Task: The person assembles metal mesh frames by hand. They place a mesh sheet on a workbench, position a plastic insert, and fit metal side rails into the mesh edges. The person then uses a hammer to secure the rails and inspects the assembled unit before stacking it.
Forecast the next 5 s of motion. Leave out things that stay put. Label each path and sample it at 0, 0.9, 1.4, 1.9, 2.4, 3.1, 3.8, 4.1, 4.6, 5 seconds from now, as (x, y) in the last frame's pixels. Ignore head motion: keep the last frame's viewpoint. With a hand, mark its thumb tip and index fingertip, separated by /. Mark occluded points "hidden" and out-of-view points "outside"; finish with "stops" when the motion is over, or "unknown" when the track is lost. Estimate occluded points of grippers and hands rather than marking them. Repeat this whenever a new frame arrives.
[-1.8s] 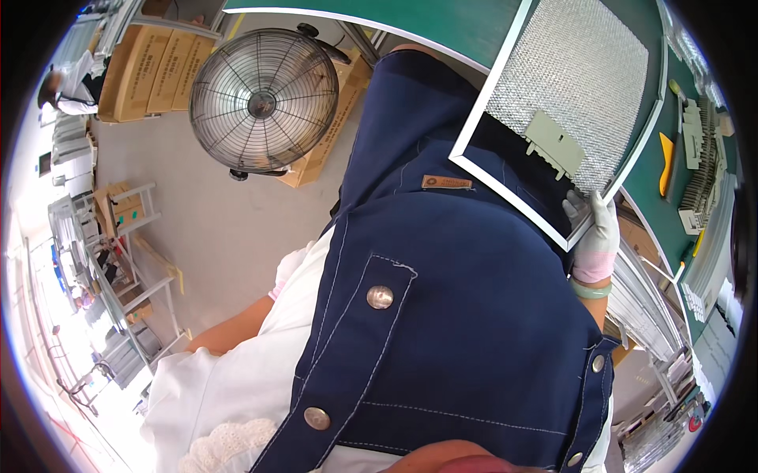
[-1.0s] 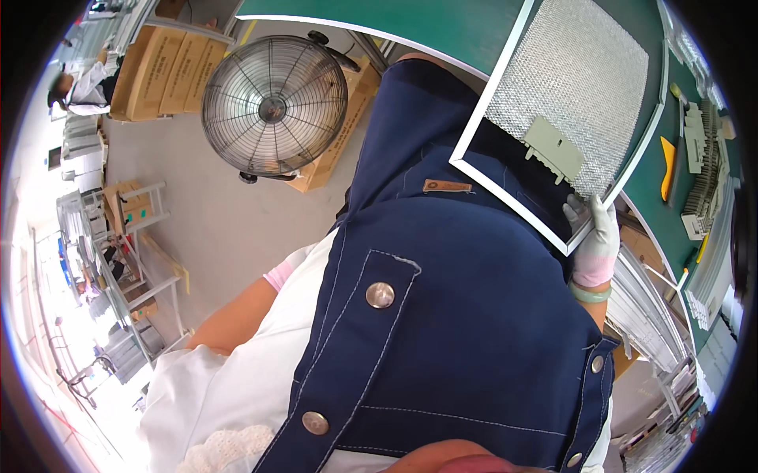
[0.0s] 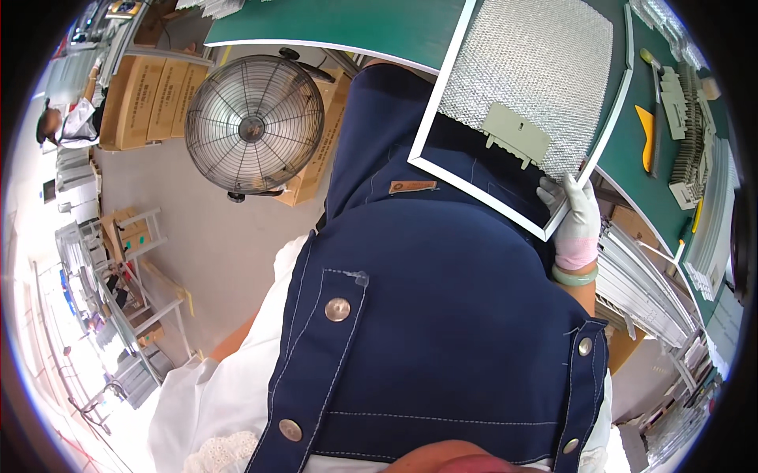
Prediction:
metal mesh panel with aluminum frame and plastic insert: (529, 89) (531, 71) (527, 78) (523, 74) (525, 81) (522, 84) (526, 90) (527, 97) (532, 84) (533, 84)
left hand: (316, 241)/(317, 245) (444, 109)/(437, 114) (452, 106)/(448, 109) (445, 96)/(451, 95) (447, 99)/(450, 97) (456, 104)/(464, 102) (459, 108)/(471, 113) (462, 117)/(469, 119) (459, 96)/(465, 90) (474, 98)/(478, 102)
right hand: (571, 175)/(564, 171) (569, 174)/(557, 171) (567, 172)/(557, 164) (559, 162)/(553, 153) (564, 163)/(556, 153) (540, 167)/(520, 164) (552, 187)/(539, 179) (555, 194)/(543, 182) (544, 171)/(532, 162) (557, 175)/(549, 166)

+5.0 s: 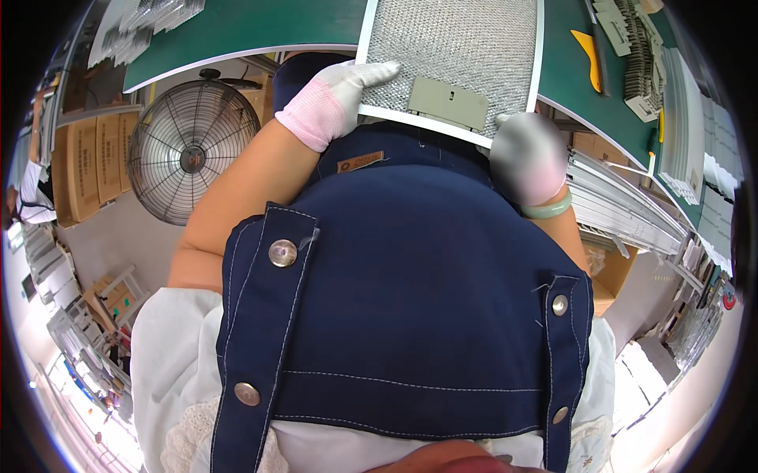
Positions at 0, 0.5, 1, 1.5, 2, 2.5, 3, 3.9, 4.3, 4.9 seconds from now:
metal mesh panel with aluminum frame and plastic insert: (455, 33) (448, 36) (451, 37) (451, 42) (453, 43) (458, 19) outside outside outside outside
left hand: (395, 63)/(401, 67) (396, 62)/(403, 66) (397, 71)/(405, 70) (395, 85)/(409, 91) (378, 91)/(386, 94) (372, 21)/(384, 16) outside unknown
right hand: (504, 117)/(494, 111) (495, 106)/(486, 91) (519, 94)/(510, 86) (511, 104)/(494, 97) (505, 129)/(487, 118) (529, 118)/(512, 89) (556, 109)/(544, 83) (625, 54)/(603, 21) (614, 51)/(590, 19) (615, 62)/(593, 6)

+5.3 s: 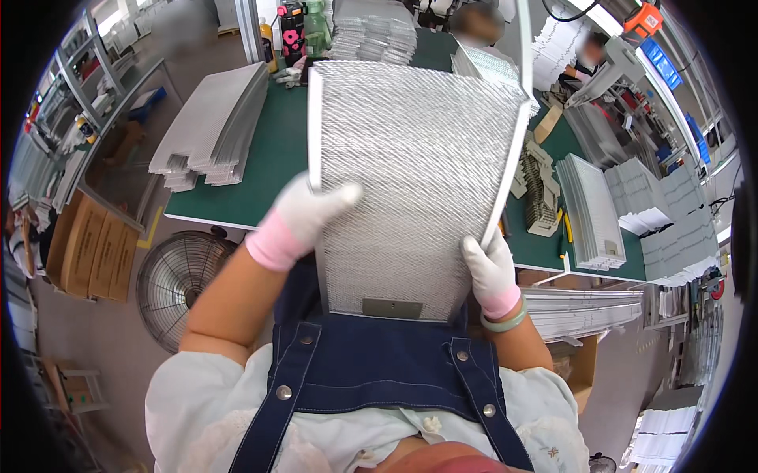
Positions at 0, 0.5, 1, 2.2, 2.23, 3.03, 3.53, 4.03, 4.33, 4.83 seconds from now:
metal mesh panel with aluminum frame and plastic insert: (409, 189) (451, 233) (439, 278) (450, 153) (452, 157) (420, 280) (415, 260) (411, 257) stops
yellow plastic scraper: (491, 211) (491, 211) (491, 211) (491, 211) (491, 211) (491, 211) (491, 211) (483, 204) (451, 210) (435, 211)
left hand: (357, 181)/(366, 163) (382, 219)/(390, 199) (361, 230)/(369, 213) (378, 197)/(380, 173) (383, 191)/(388, 164) (368, 293)/(387, 276) (357, 297)/(377, 282) (357, 293)/(374, 279) (358, 295)/(377, 280) (360, 293)/(382, 279)
right hand: (462, 239)/(460, 215) (458, 207)/(452, 192) (450, 246)/(444, 226) (435, 222)/(436, 207) (435, 222)/(437, 207) (451, 226)/(439, 214) (494, 226)/(502, 222) (488, 224)/(499, 216) (475, 220)/(476, 219) (464, 227)/(464, 226)

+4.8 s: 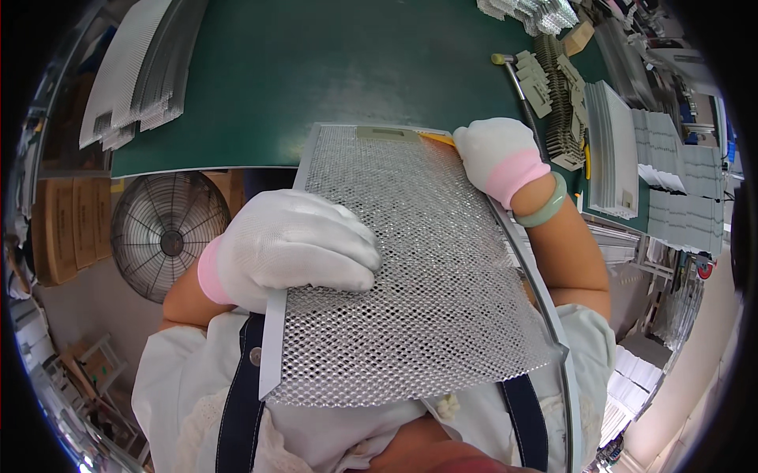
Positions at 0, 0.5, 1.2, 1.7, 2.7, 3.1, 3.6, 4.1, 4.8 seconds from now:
metal mesh panel with aluminum frame and plastic insert: (403, 236) (405, 240) (415, 252) (490, 83) (471, 55) (459, 74) (379, 129) (392, 160) (366, 209)
yellow plastic scraper: (441, 138) (441, 136) (487, 123) hidden hidden (490, 131) stops
left hand: (333, 296)/(363, 279) (326, 300)/(359, 279) (349, 314)/(366, 299) (440, 65)/(436, 21) (435, 10)/outside (401, 80)/(406, 25) (306, 165)/(330, 149) (251, 275)/(248, 264) (377, 113)/(348, 99)
right hand: (475, 152)/(473, 149) (466, 143)/(469, 139) (508, 148)/(504, 118) (452, 159)/(451, 145) (538, 95)/(560, 85) (563, 50)/(546, 52) (488, 93)/(487, 93) (490, 117)/(496, 132) (431, 124)/(466, 127)

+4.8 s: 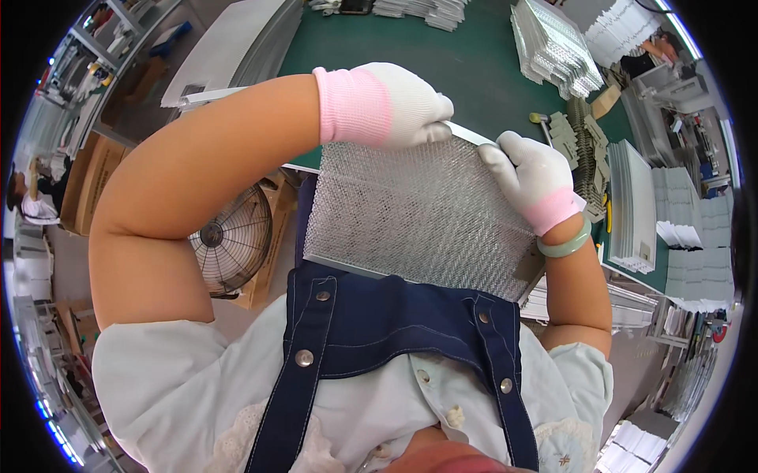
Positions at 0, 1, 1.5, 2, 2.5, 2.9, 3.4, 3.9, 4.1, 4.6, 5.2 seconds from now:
metal mesh panel with aluminum frame and plastic insert: (420, 213) (412, 208) (432, 187) (472, 73) (488, 100) (476, 83) (482, 68) (475, 63) (474, 63) (497, 142) (511, 178)
left hand: (442, 134)/(420, 122) (390, 127)/(374, 125) (334, 128)/(322, 92) (390, 50)/(397, 27) (427, 68)/(431, 53) (448, 15)/(456, 6) outside outside outside (468, 40)/(475, 34) (511, 100)/(514, 97)
right hand: (480, 150)/(506, 159) (458, 146)/(481, 158) (506, 154)/(512, 162) (542, 113)/(528, 105) (469, 171)/(473, 156) (464, 170)/(466, 153) (582, 50)/(585, 42) (566, 44)/(585, 9) (561, 40)/(571, 17) (580, 97)/(575, 57) (567, 143)/(562, 121)

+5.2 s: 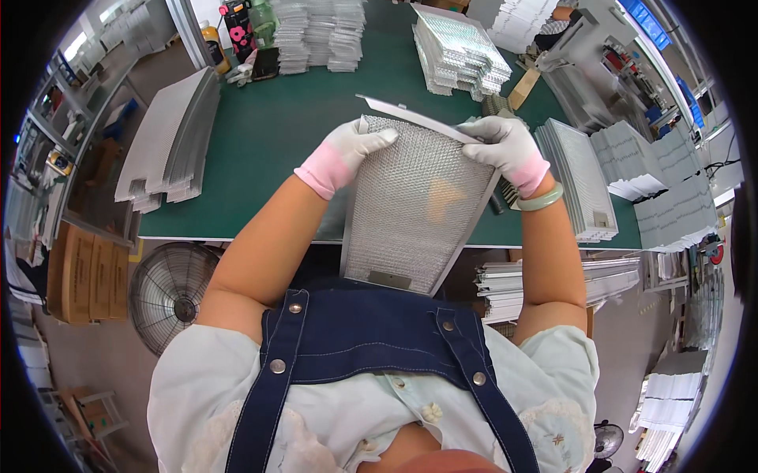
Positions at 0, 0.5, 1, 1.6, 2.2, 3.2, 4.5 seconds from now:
metal mesh panel with aluminum frame and plastic insert: (417, 203) (414, 199) (417, 202) (416, 205) (412, 205) (405, 211) (477, 124)
left hand: (394, 131)/(403, 125) (384, 124)/(364, 97) (389, 142)/(378, 107) (389, 147)/(384, 115) (384, 152)/(371, 122) (381, 156)/(374, 128) (444, 87)/(459, 27)
right hand: (466, 150)/(457, 130) (470, 156)/(465, 135) (478, 161)/(472, 141) (484, 171)/(480, 150) (483, 171)/(476, 146) (405, 148)/(419, 134) (541, 120)/(533, 99)

